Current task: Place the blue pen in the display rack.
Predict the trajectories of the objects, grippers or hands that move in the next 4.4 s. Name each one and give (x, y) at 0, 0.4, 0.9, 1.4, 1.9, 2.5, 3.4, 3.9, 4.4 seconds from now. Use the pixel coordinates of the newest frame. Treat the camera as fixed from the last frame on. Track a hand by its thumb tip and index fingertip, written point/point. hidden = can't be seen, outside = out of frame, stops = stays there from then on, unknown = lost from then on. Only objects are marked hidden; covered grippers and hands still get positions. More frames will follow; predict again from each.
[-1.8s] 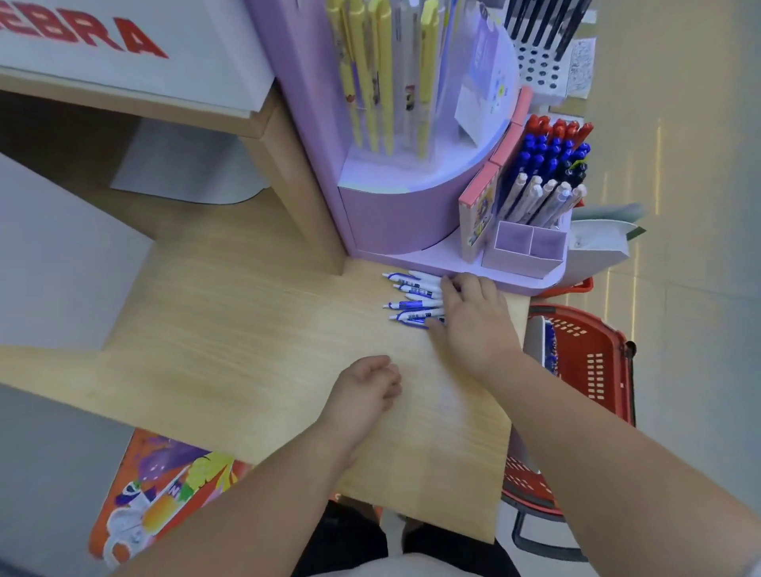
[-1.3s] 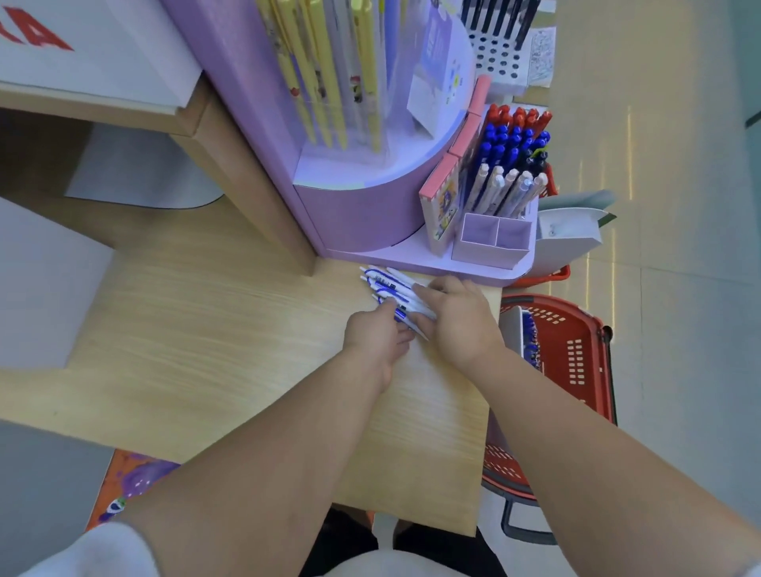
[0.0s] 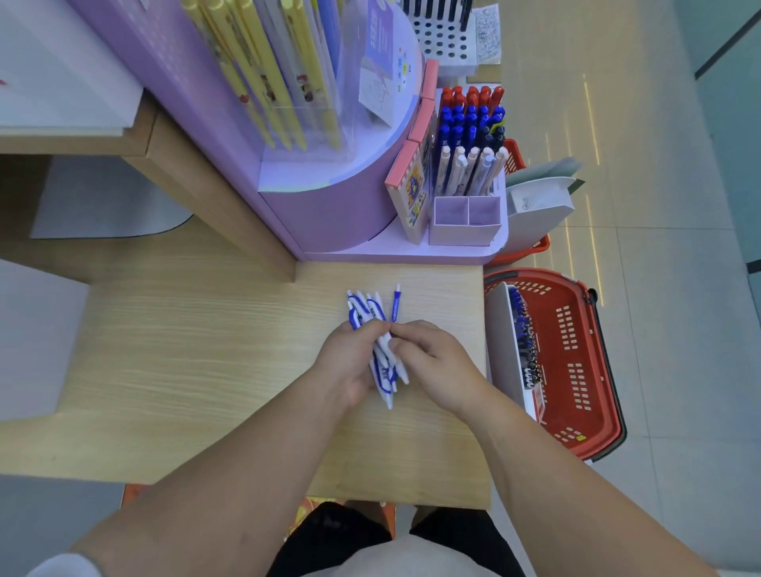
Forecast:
bunch of blue and white pens: (376, 345) (329, 364) (299, 388) (225, 525) outside outside outside outside outside
blue and white pen: (395, 312) (382, 335) (382, 353) (390, 452) outside outside outside outside outside
left hand: (388, 330)/(393, 330) (346, 352)/(348, 340) (332, 383)/(333, 363) (261, 487)/(257, 434) outside outside outside outside outside
right hand: (391, 340)/(375, 337) (376, 339)/(389, 334) (383, 361)/(383, 359) (389, 466)/(361, 412) outside outside outside outside outside

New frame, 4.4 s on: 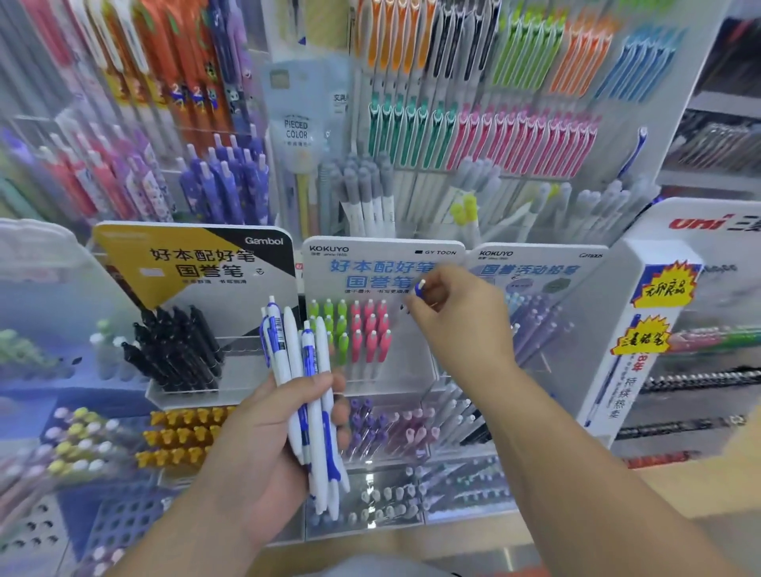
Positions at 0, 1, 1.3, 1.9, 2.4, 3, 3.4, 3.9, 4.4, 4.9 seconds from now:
bunch of blue and white pens: (306, 400) (297, 420) (309, 424) (379, 425) (361, 432) (341, 421) (333, 416) (324, 407) (324, 404) (323, 400)
blue and white pen: (420, 289) (398, 311) (395, 311) stops
blue and white pen: hidden hidden hidden (402, 409) (433, 350) (456, 327) (458, 326) (436, 309) stops
left hand: (343, 383)/(345, 353) (337, 404)/(337, 361) (343, 405)/(347, 372) (420, 418)/(420, 389) (403, 416)/(406, 379) (383, 400)/(380, 372) (372, 395)/(372, 366) (363, 387)/(363, 358) stops
right hand: (411, 294)/(419, 291) (392, 311)/(397, 297) (394, 320)/(398, 293) (399, 358)/(406, 369) (442, 334)/(442, 337) (488, 336)/(472, 332) (461, 317)/(454, 324) (432, 316)/(429, 303) (445, 308)/(431, 296) (444, 303)/(427, 296)

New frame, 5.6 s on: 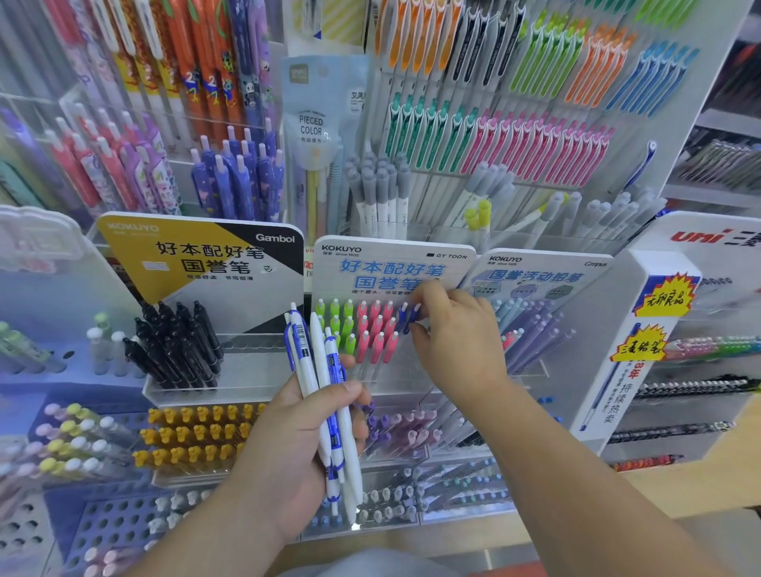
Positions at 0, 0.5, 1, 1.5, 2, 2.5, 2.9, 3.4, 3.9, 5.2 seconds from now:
bunch of blue and white pens: (326, 408) (325, 410) (343, 412) (371, 411) (348, 414) (338, 410) (335, 411) (331, 416) (333, 422) (334, 408)
blue and white pen: hidden hidden hidden (408, 420) (461, 333) (440, 315) (434, 311) (424, 314) stops
left hand: (364, 388)/(363, 358) (363, 393)/(361, 361) (388, 403)/(378, 381) (414, 390)/(410, 379) (388, 389)/(385, 376) (361, 361)/(373, 367) (360, 360)/(367, 367) (357, 369)/(362, 368) (371, 384)/(363, 390) (382, 398)/(370, 378)
right hand: (418, 331)/(420, 305) (412, 322)/(422, 304) (420, 322)/(426, 330) (422, 355)/(426, 363) (485, 296)/(486, 279) (448, 307)/(450, 290) (439, 307)/(441, 286) (424, 324)/(428, 307) (415, 326)/(435, 299) (409, 415)/(401, 417)

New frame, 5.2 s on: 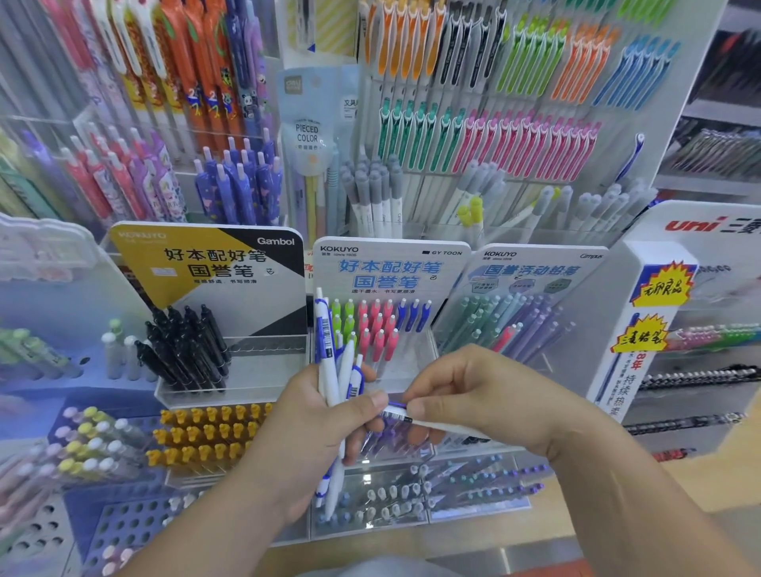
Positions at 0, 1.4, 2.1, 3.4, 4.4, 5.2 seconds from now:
bunch of blue and white pens: (337, 402) (327, 411) (317, 410) (359, 407) (334, 417) (345, 420)
blue and white pen: (430, 421) (427, 308) (404, 322) stops
blue and white pen: hidden hidden hidden (404, 386) (421, 320) hidden
left hand: (382, 392)/(371, 373) (366, 387)/(364, 384) (358, 383)/(357, 382) (402, 397)/(400, 389) (374, 389)/(372, 389) (388, 408)/(390, 395)
right hand: (409, 407)/(402, 409) (428, 304)/(430, 280) (400, 332)/(405, 314) (438, 346)/(430, 335) (421, 320)/(424, 306) (413, 320)/(417, 306)

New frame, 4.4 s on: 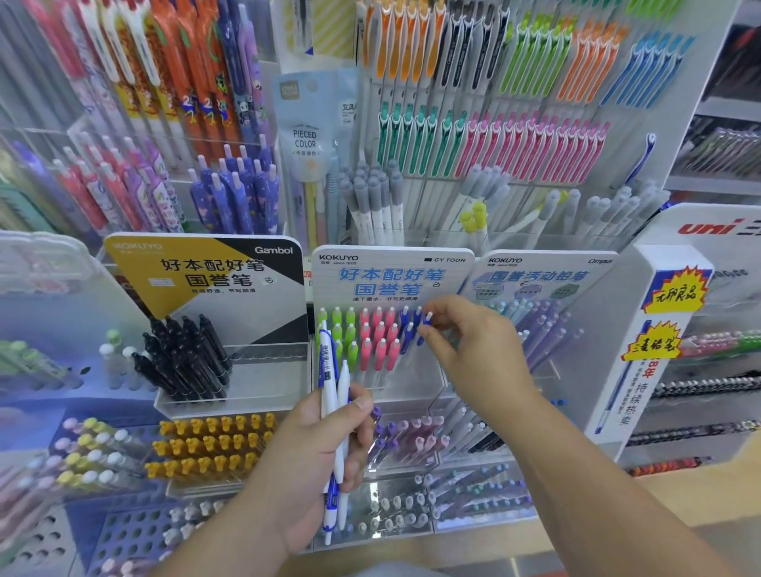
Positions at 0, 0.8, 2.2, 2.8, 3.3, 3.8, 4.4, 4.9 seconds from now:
bunch of blue and white pens: (334, 431) (345, 434) (343, 419) (338, 420) (348, 414) (348, 414) (325, 428) (320, 429)
blue and white pen: hidden hidden (451, 321) (431, 330) hidden hidden hidden hidden
blue and white pen: hidden hidden hidden hidden (364, 400) (390, 397) (425, 340) (424, 337)
left hand: (375, 402)/(373, 401) (390, 423)/(392, 408) (376, 386)/(373, 397) (358, 383)/(373, 398) (379, 397)/(379, 400) (381, 397)/(386, 401) (338, 389)/(357, 401) (332, 388)/(353, 399)
right hand: (424, 328)/(426, 314) (415, 329)/(419, 315) (463, 313)/(460, 294) (430, 343)/(430, 321) (416, 337)/(422, 336) (404, 351)/(410, 361) (435, 326)/(441, 307) (423, 340)/(426, 321)

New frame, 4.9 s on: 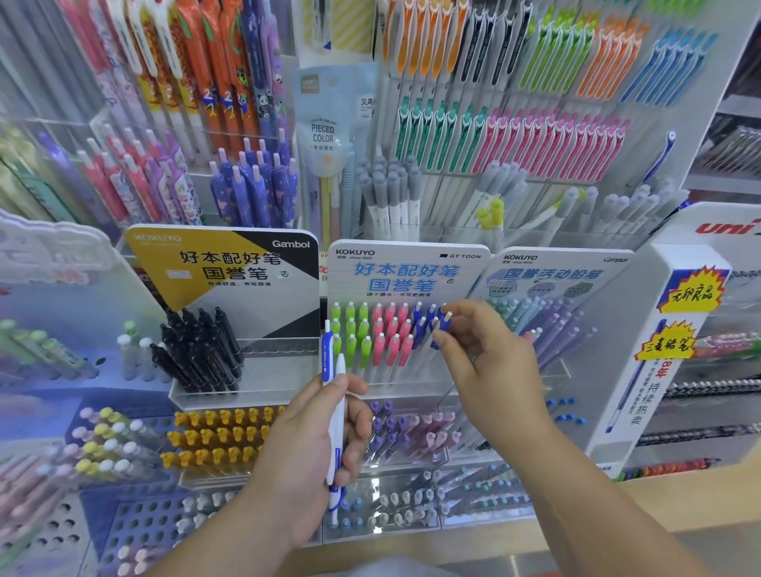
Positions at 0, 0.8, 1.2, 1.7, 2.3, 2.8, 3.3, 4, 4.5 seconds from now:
bunch of blue and white pens: (334, 422) (354, 430) hidden hidden hidden hidden hidden hidden hidden
blue and white pen: (439, 333) (424, 346) stops
blue and white pen: hidden hidden (408, 397) (427, 382) (438, 426) (460, 325) (440, 338) (440, 347) (440, 347)
blue and white pen: hidden hidden (381, 408) (336, 384) (374, 381) (363, 398) (356, 399) (419, 398) (492, 339)
left hand: (347, 382)/(367, 394) (369, 400)/(394, 394) (404, 410)/(419, 413) (372, 387)/(374, 380) (390, 379)/(413, 371) (365, 373)/(403, 383) (354, 373)/(397, 384) (425, 410)/(423, 409) (409, 358)/(403, 333)
right hand: (437, 336)/(440, 317) (417, 352)/(427, 331) (431, 352)/(425, 355) (480, 391)/(478, 383) (427, 410)/(419, 364) (462, 325)/(474, 278) (435, 352)/(440, 317) (435, 370)/(448, 365) (513, 325)/(523, 313)

